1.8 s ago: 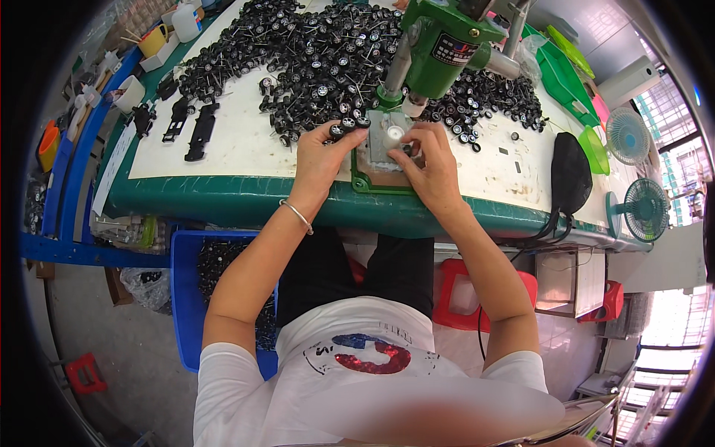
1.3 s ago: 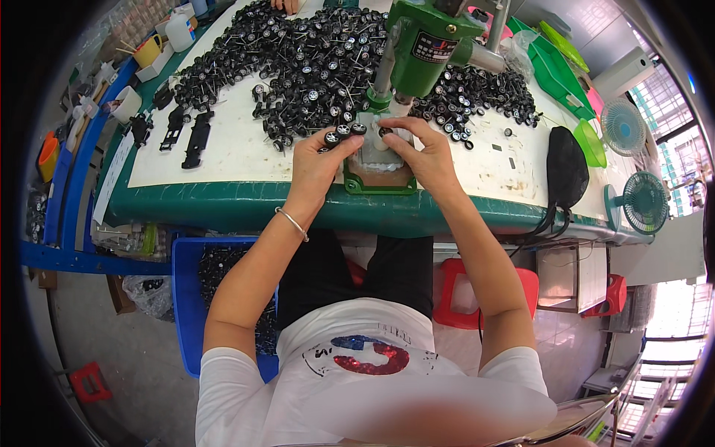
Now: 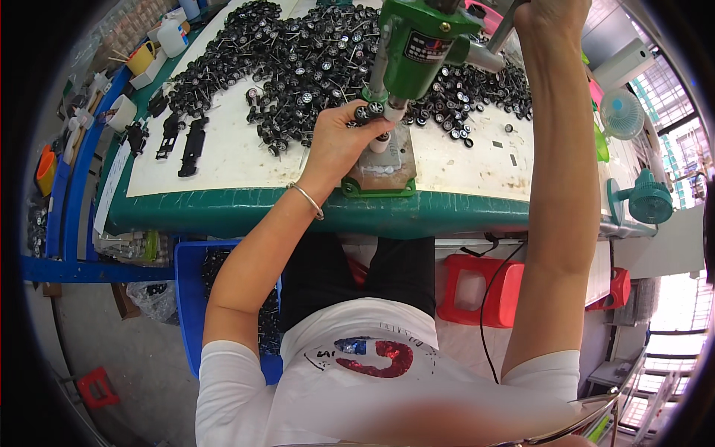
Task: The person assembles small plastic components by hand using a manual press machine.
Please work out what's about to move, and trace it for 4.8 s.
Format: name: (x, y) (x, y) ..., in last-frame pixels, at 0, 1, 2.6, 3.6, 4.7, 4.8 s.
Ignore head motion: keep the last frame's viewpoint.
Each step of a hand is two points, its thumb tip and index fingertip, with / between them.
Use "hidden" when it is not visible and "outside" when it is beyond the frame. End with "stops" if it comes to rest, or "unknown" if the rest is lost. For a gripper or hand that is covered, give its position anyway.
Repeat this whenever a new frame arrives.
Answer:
metal press lever: (506, 25) (495, 12) (498, 12) (483, 13) (490, 10) (493, 9)
bunch of black toy wheels on axles: (370, 112) (354, 111) (331, 124) (352, 114) (333, 116) (325, 135)
left hand: (390, 124)/(389, 118) (375, 119)/(370, 111) (363, 131)/(360, 126) (390, 123)/(385, 118) (360, 115)/(363, 102) (339, 117)/(346, 105)

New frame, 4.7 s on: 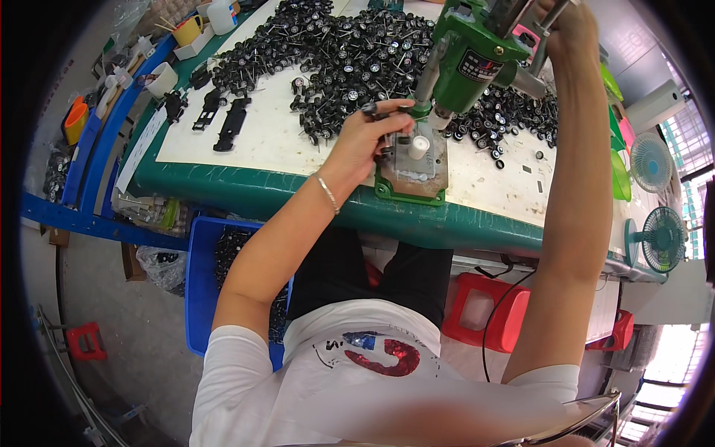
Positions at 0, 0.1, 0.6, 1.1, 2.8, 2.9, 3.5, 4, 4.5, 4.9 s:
metal press lever: (544, 42) (546, 43) (552, 38) (548, 48) (548, 48) (548, 48) (553, 59) (567, 80) (545, 48) (543, 52)
bunch of black toy wheels on axles: (380, 116) (370, 134) (209, 232) hidden hidden hidden hidden hidden hidden hidden
bunch of black toy wheels on axles: hidden hidden hidden hidden (430, 133) (430, 132) (428, 134) (427, 136) (355, 120) (351, 151)
left hand: (406, 120)/(410, 108) (386, 119)/(394, 108) (219, 240)/(223, 223) (314, 144)/(314, 131) (432, 140)/(432, 132) (435, 135)/(435, 129) (432, 135)/(433, 130) (432, 138)/(432, 121) (364, 111)/(370, 101) (346, 153)/(358, 145)
right hand: outside outside (573, 37)/(556, 32) (504, 159)/(508, 152) (481, 126)/(482, 106) (528, 90)/(521, 79) unknown

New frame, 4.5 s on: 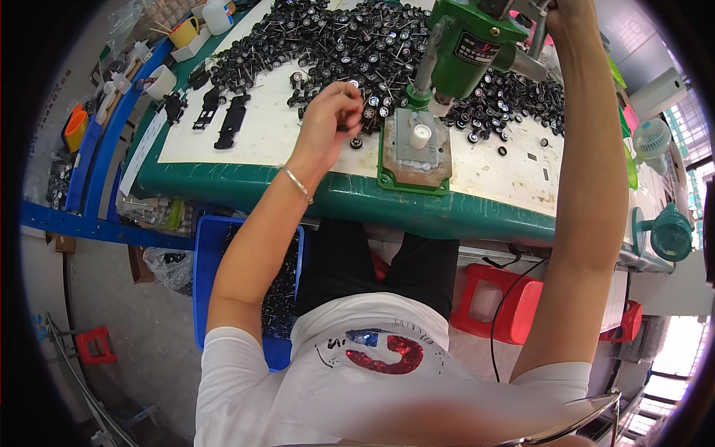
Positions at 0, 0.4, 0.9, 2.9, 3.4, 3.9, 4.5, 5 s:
metal press lever: (540, 30) (539, 35) (539, 35) (549, 37) (552, 41) (560, 56) (541, 34) (544, 33)
bunch of black toy wheels on axles: (351, 112) (350, 144) (362, 166) (406, 115) (406, 117) (402, 121) (367, 104) (359, 142)
small black toy wheel: hidden (476, 138) (479, 141) (423, 134) (423, 134) (423, 134) hidden hidden
left hand: (359, 102)/(365, 92) (345, 146)/(356, 138) (362, 164)/(371, 157) (436, 126)/(427, 124) (435, 127)/(429, 123) (436, 129)/(433, 120) (388, 99)/(387, 105) (351, 138)/(364, 133)
right hand: outside (526, 79)/(522, 70) (472, 144)/(473, 136) unknown

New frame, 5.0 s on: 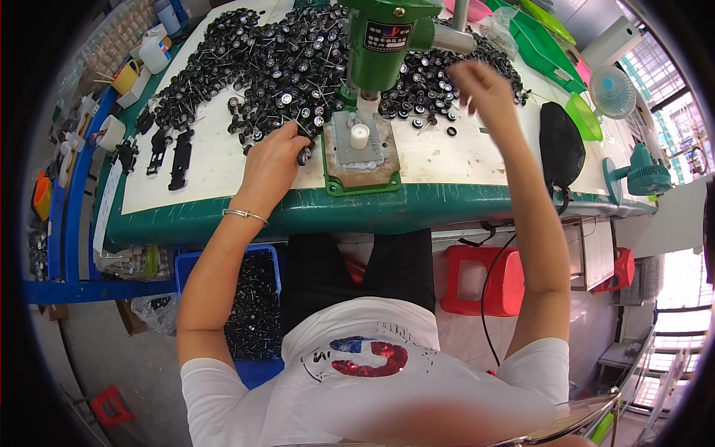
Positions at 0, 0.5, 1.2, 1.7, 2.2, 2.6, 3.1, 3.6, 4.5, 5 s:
metal press lever: (461, 13) (461, 13) (461, 13) (461, 13) (465, 6) (466, 12) (468, 10) outside stops
bunch of black toy wheels on axles: (303, 154) (298, 139) (316, 124) (331, 115) (333, 119) (331, 120) (343, 118) (259, 162) (301, 132) (313, 118)
small black toy wheel: hidden (425, 117) (390, 125) (360, 133) (360, 133) (360, 133) hidden hidden hidden hidden
small black toy wheel: hidden hidden hidden hidden hidden hidden hidden hidden (409, 109) (361, 130)
left hand: (294, 152)/(306, 144) (313, 146)/(313, 137) (348, 128)/(349, 125) (368, 121)/(364, 118) (369, 122)/(365, 117) (366, 125)/(363, 119) (374, 121)/(376, 115) (273, 170)/(262, 169) (329, 137)/(328, 140) (344, 125)/(342, 122)
right hand: (455, 73)/(450, 73) (408, 124)/(409, 112) (365, 133)/(358, 119) outside unknown

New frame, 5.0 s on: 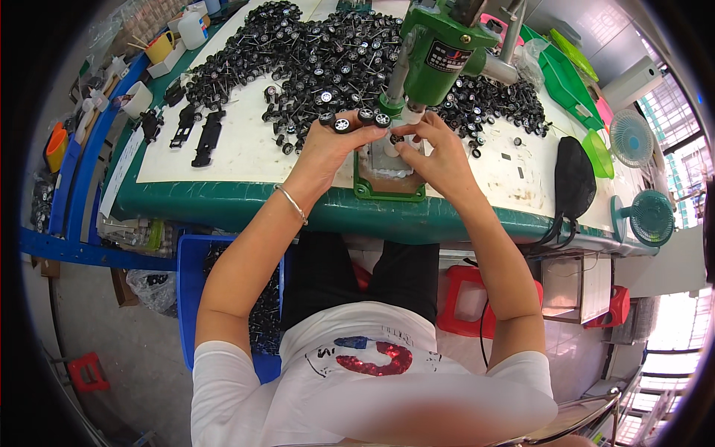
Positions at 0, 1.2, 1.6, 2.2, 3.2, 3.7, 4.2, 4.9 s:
metal press lever: (514, 30) (515, 36) (532, 55) (515, 27) (513, 31) (513, 31) (513, 31) (508, 37)
bunch of black toy wheels on axles: (353, 120) (373, 117) (372, 121) (350, 120) (317, 118) (333, 123) (358, 121) (364, 116)
small black toy wheel: hidden hidden hidden hidden (440, 122) (426, 128) (397, 139) (397, 139)
left hand: (383, 131)/(380, 128) (406, 130)/(401, 122) (404, 134)/(400, 123) (374, 111)/(373, 114) (342, 123)/(342, 118) (366, 135)/(362, 128) (392, 132)/(388, 123) (406, 128)/(401, 120)
right hand: (400, 150)/(400, 132) outside (628, 25)/(613, 44) outside (437, 128)/(440, 121) (433, 125)/(428, 121) (413, 123)/(407, 123) outside

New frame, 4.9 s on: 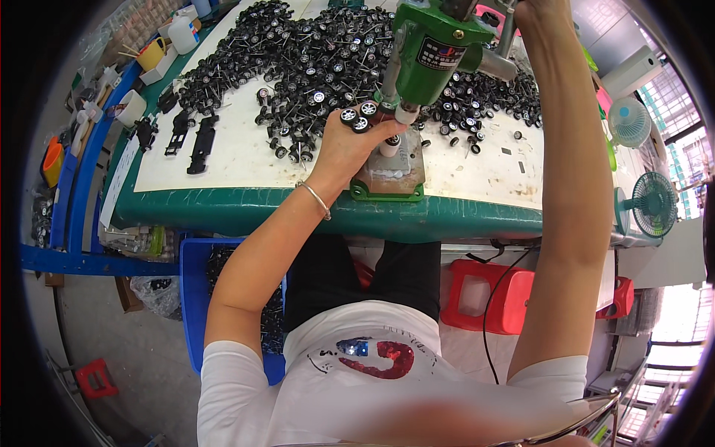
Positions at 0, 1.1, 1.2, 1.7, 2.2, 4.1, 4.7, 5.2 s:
metal press lever: (508, 30) (522, 36) (512, 28) (490, 29) stops
black wheel on metal axle: hidden hidden hidden hidden hidden (446, 239) (475, 194) (480, 183)
left hand: (403, 127)/(398, 119) (393, 126)/(389, 125) (378, 118)/(376, 122) (204, 263)/(202, 234) (350, 133)/(352, 128) (430, 234)/(434, 230) (467, 195)/(468, 189) (473, 185)/(474, 178)

